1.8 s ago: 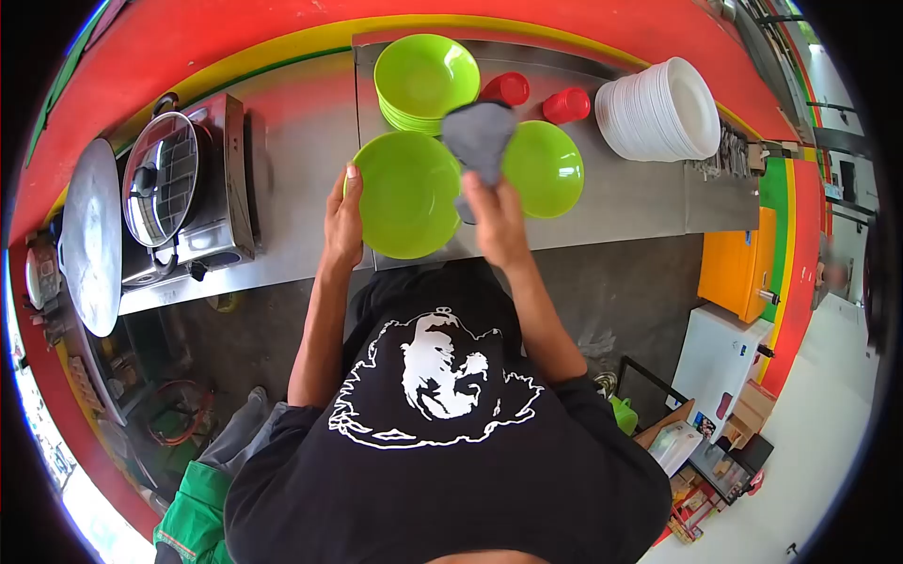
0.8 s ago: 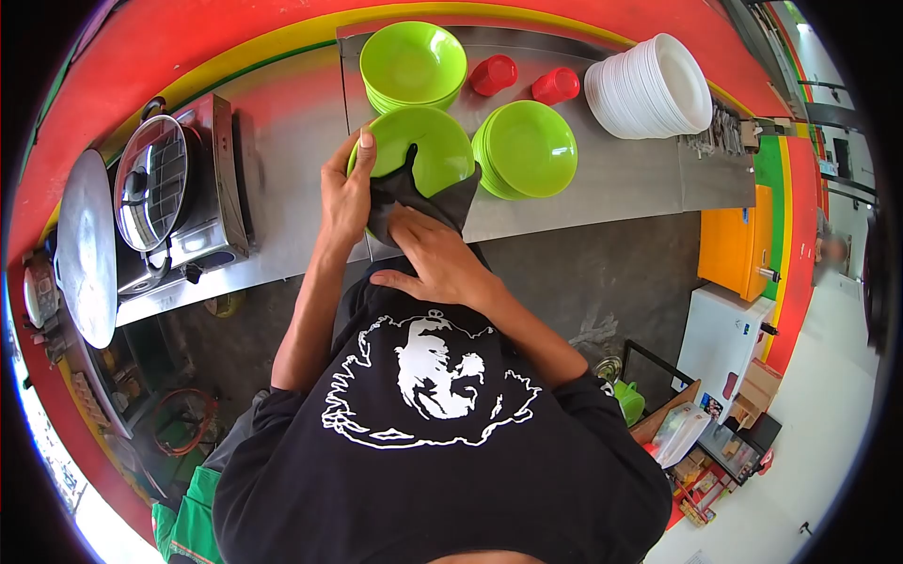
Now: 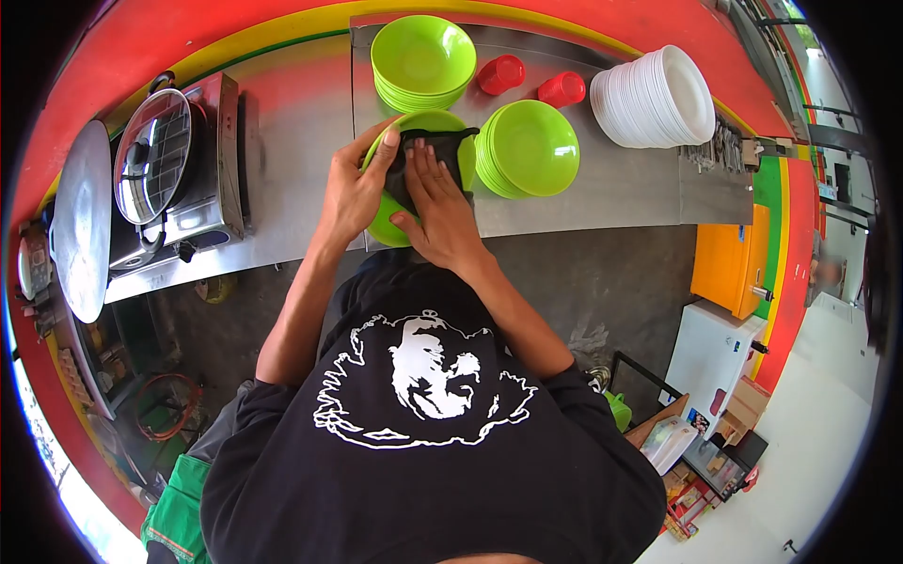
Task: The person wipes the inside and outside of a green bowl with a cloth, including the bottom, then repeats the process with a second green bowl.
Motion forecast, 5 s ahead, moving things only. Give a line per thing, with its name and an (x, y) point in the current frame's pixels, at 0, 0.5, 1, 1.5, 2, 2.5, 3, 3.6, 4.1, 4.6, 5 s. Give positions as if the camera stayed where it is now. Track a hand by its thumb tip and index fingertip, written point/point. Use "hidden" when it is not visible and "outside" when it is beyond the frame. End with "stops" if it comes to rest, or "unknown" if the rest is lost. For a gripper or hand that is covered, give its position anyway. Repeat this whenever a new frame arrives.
green bowl: (418, 175) (444, 161) (434, 167) (436, 160) (419, 152) (416, 166) (406, 186) (418, 183) (418, 188) (420, 179) (428, 177)
dark gray cloth: (426, 162) (435, 154) (431, 158) (403, 195) (392, 195) (414, 194) (407, 211) (415, 210) (413, 213) (413, 209) (400, 208)
left hand: (398, 130)/(402, 122) (417, 126)/(418, 120) (405, 128)/(408, 116) (398, 124)/(409, 116) (379, 173)/(386, 123) (398, 184)/(391, 115) (371, 175)/(387, 153) (393, 173)/(404, 137) (400, 175)/(413, 143) (386, 180)/(400, 148) (401, 178)/(413, 141)
right hand: (386, 219)/(411, 159) (386, 227)/(400, 176) (398, 203)/(416, 161) (393, 249)/(389, 211) (401, 232)/(387, 204) (422, 227)/(410, 200) (418, 242)/(408, 218) (415, 245)/(411, 222) (419, 247)/(414, 226) (422, 247)/(414, 221) (389, 256)/(392, 235)

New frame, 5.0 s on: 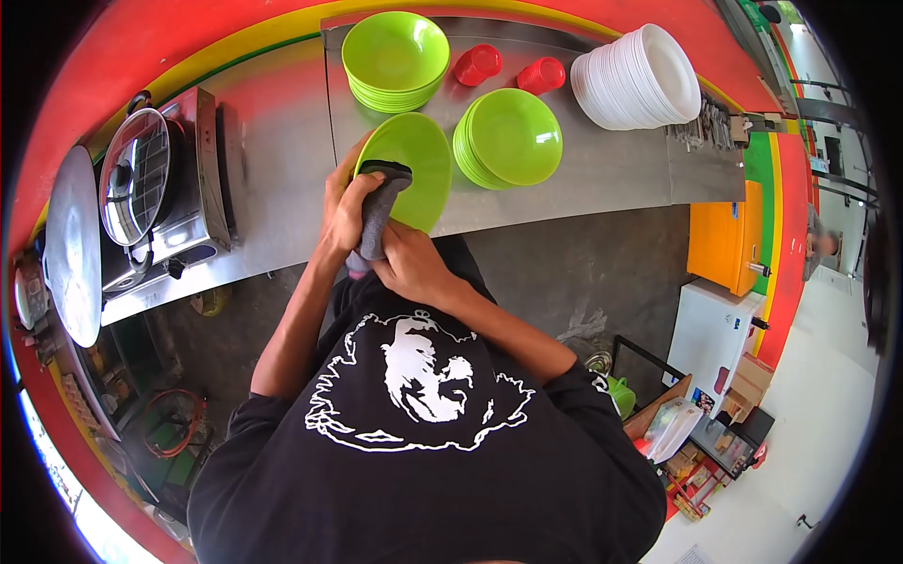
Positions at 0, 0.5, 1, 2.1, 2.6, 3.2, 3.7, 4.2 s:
green bowl: (404, 175) (403, 156) (427, 162) (524, 156) (526, 166) (539, 166) (560, 185) (523, 206)
dark gray cloth: (378, 209) (390, 195) (435, 186) (533, 174) (524, 194) (531, 209) (587, 200) (595, 205)
left hand: (376, 179)/(386, 139) (386, 168)/(379, 121) (409, 156)/(414, 125) (510, 152)/(514, 143) (508, 161)/(517, 151) (514, 163)/(523, 153) (509, 155)/(526, 167) (483, 162)/(498, 181)
right hand: (371, 258)/(372, 237) (389, 242)/(386, 221) (444, 229)/(432, 202) (548, 202)/(541, 195) (542, 223)/(534, 209) (540, 235)/(542, 220) (606, 162)/(584, 160) (592, 223)/(592, 185)

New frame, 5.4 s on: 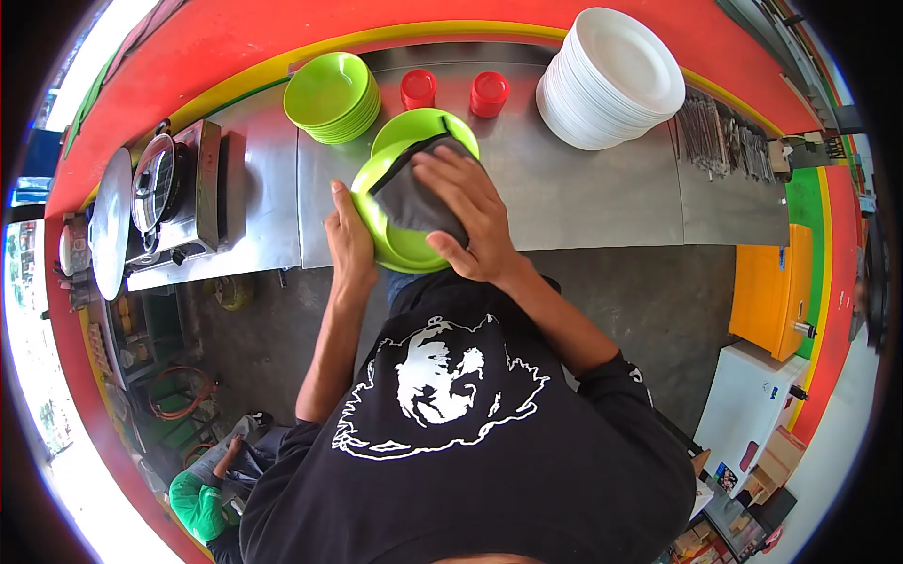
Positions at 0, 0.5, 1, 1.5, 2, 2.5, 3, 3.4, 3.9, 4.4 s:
green bowl: (409, 209) (404, 186) (422, 234) (405, 182) (420, 162) (406, 181) (439, 214) (431, 176) (424, 158) (422, 154)
dark gray cloth: (420, 190) (450, 177) (448, 194) (460, 161) (427, 178) (416, 132) (478, 187) (503, 173) (483, 139) (490, 148)
left hand: (333, 183)/(379, 198) (323, 177)/(369, 174) (376, 175)/(401, 202) (326, 157)/(368, 155) (346, 151)/(383, 146) (361, 157)/(397, 182) (376, 195)/(368, 221) (382, 180)/(374, 144) (381, 164)/(367, 134) (381, 160)/(368, 131)
right hand: (424, 236)/(422, 171) (436, 210)/(470, 147) (454, 222)/(440, 172) (456, 191)/(472, 129) (401, 237)/(401, 192) (419, 162)/(418, 121) (505, 157)/(465, 160) (495, 170)/(493, 165) (476, 146)/(482, 138) (483, 152)/(490, 152)

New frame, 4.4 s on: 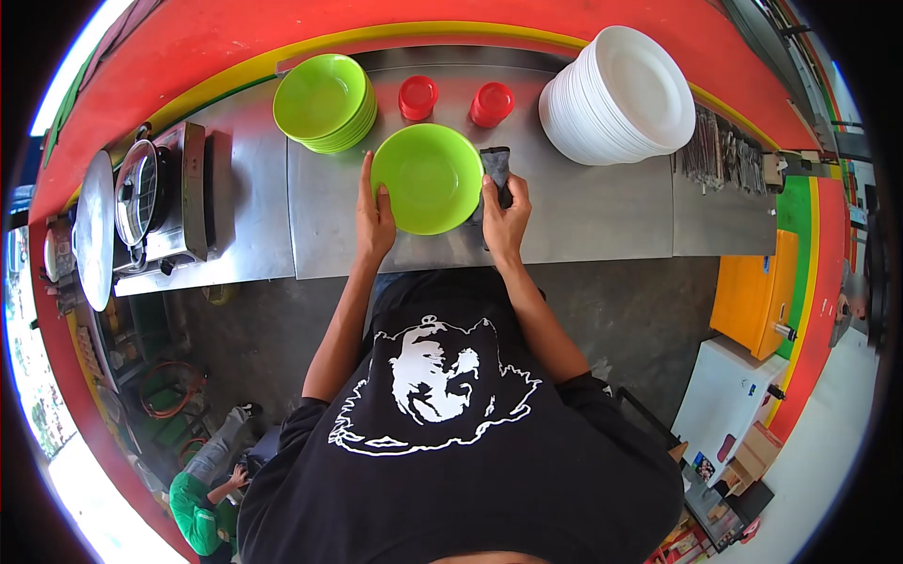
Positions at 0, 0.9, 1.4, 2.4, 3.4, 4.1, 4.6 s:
green bowl: (319, 96) (319, 96) (319, 97) (295, 134) (273, 176) (260, 174) (271, 183)
dark gray cloth: (495, 175) (319, 181) (328, 155) (344, 147) (271, 185) (253, 199) (259, 184)
left hand: (383, 185)/(369, 152) (269, 150)/(276, 130) (257, 101)/(264, 84) (229, 134)/(249, 111) (212, 167)/(243, 172) (200, 163)/(229, 166) (205, 172)/(235, 166)
right hand: (489, 180)/(495, 177) (337, 173)/(338, 179) (356, 106)/(359, 98) (315, 156)/(328, 149) (246, 234)/(247, 199) (228, 265)/(250, 203) (232, 267)/(255, 186)

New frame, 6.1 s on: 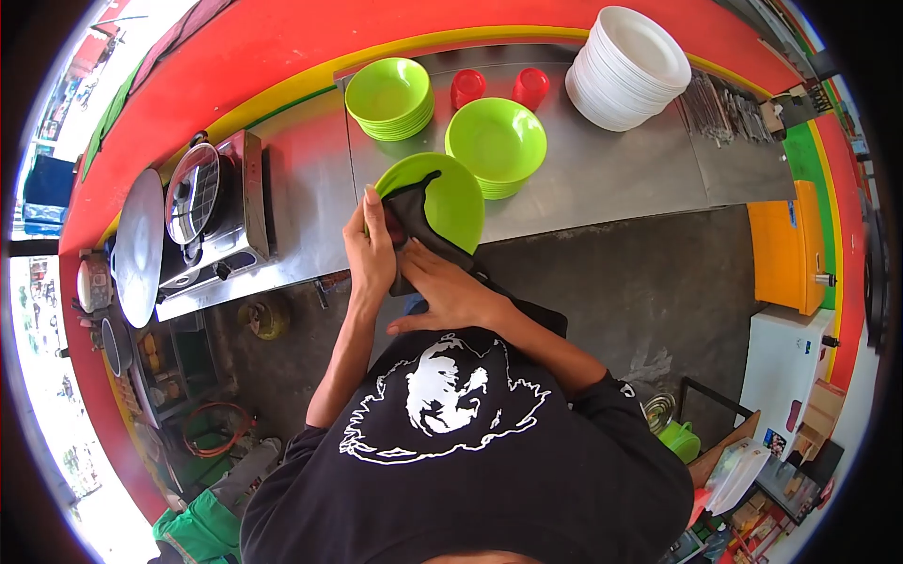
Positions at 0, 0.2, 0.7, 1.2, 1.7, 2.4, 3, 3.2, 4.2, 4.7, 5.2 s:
green bowl: (429, 211) (452, 219) (447, 217) (441, 226) (438, 230) (432, 210) (417, 204) (407, 229) (409, 249) (409, 246) (411, 234)
dark gray cloth: (418, 230) (447, 214) (435, 231) (447, 227) (444, 261) (432, 230) (420, 232) (423, 238) (417, 259) (410, 264) (406, 254)
left hand: (371, 192)/(389, 199) (395, 195)/(411, 197) (393, 195)/(408, 192) (397, 201)/(403, 194) (383, 211)/(394, 216) (369, 198)/(396, 200) (396, 225)/(384, 184) (374, 234)/(384, 194) (384, 253)/(389, 218) (378, 250)/(391, 226) (378, 244)/(386, 215)
right hand: (390, 335)/(393, 252) (396, 306)/(422, 223) (407, 327)/(404, 254) (432, 310)/(437, 235) (425, 334)/(416, 288) (419, 287)/(412, 268) (423, 285)/(408, 262) (440, 277)/(421, 260) (428, 300)/(415, 287) (420, 312)/(409, 291) (411, 305)/(401, 287)

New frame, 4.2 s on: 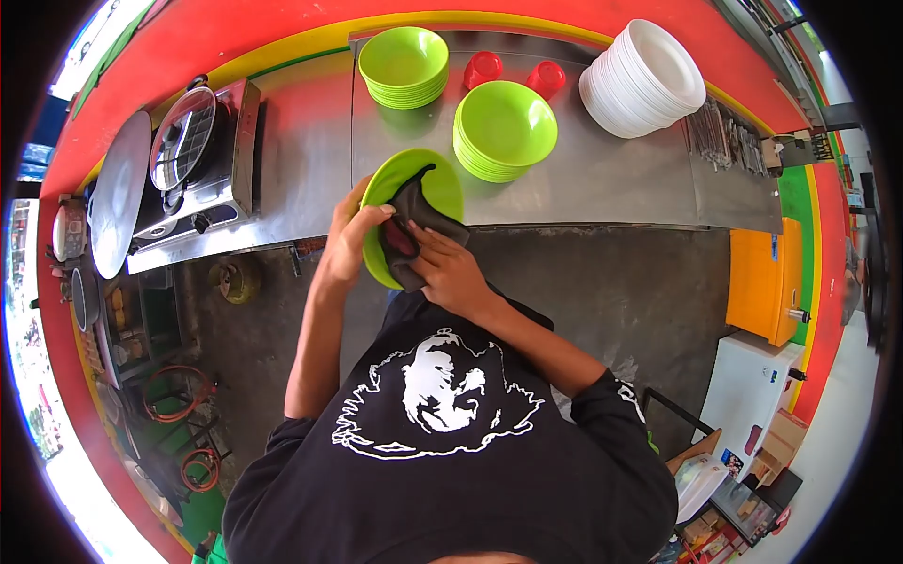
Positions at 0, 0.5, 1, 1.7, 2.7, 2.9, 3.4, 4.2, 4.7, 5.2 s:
green bowl: (411, 216) (410, 213) (416, 200) (420, 233) (456, 244) (432, 201) (464, 224) (375, 227) (328, 197) (327, 174)
dark gray cloth: (415, 228) (407, 233) (406, 221) (464, 255) (481, 211) (491, 182) (490, 192) (359, 163) (329, 141) (372, 144)
left hand: (387, 214)/(395, 180) (381, 211)/(395, 190) (382, 204)/(392, 177) (382, 172)/(399, 179) (421, 177)/(441, 183) (383, 157)/(407, 161) (428, 161)/(444, 159) (346, 169)/(366, 182) (289, 148)/(320, 175) (277, 146)/(314, 164)
right hand: (421, 272)/(410, 257) (410, 284)/(403, 261) (404, 275)/(397, 255) (451, 252)/(443, 244) (471, 250)/(458, 203) (481, 227)/(485, 172) (481, 220)/(477, 162) (368, 195)/(354, 164) (324, 175)/(330, 132) (361, 167)/(385, 132)

